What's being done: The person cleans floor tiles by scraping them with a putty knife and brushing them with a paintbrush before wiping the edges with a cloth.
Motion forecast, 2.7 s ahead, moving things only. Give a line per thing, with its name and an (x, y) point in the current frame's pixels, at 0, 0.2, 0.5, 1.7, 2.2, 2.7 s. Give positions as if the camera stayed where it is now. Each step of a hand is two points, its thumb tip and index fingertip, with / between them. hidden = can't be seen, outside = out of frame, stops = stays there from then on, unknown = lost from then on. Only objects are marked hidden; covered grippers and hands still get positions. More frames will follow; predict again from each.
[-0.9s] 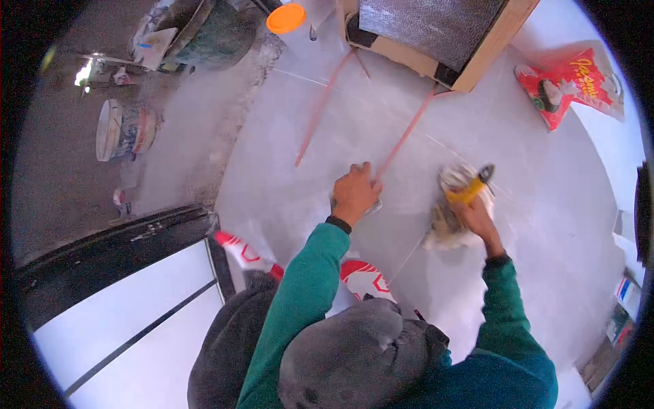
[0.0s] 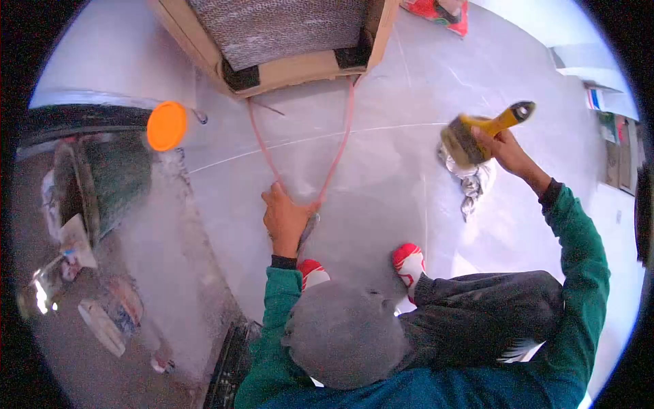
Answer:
yellow-handled paintbrush: (484, 132) (460, 122) (400, 119) (235, 183) (252, 169) (166, 206)
dark flat putty knife: (309, 226) (299, 227) (195, 206) (143, 173) (137, 204) (198, 209)
pink packing straps: (333, 167) (312, 146) (238, 127) (208, 78) (197, 104) hidden
left hand: (316, 198)/(274, 183) (294, 188)/(284, 188) (214, 147)/(218, 160) (160, 101)/(172, 118) (154, 135)/(161, 152) (182, 142)/(194, 145)
right hand: (472, 132)/(463, 125) (458, 128)/(457, 111) (390, 127)/(401, 114) (241, 171)/(234, 155) (262, 169)/(267, 160) (166, 203)/(152, 180)

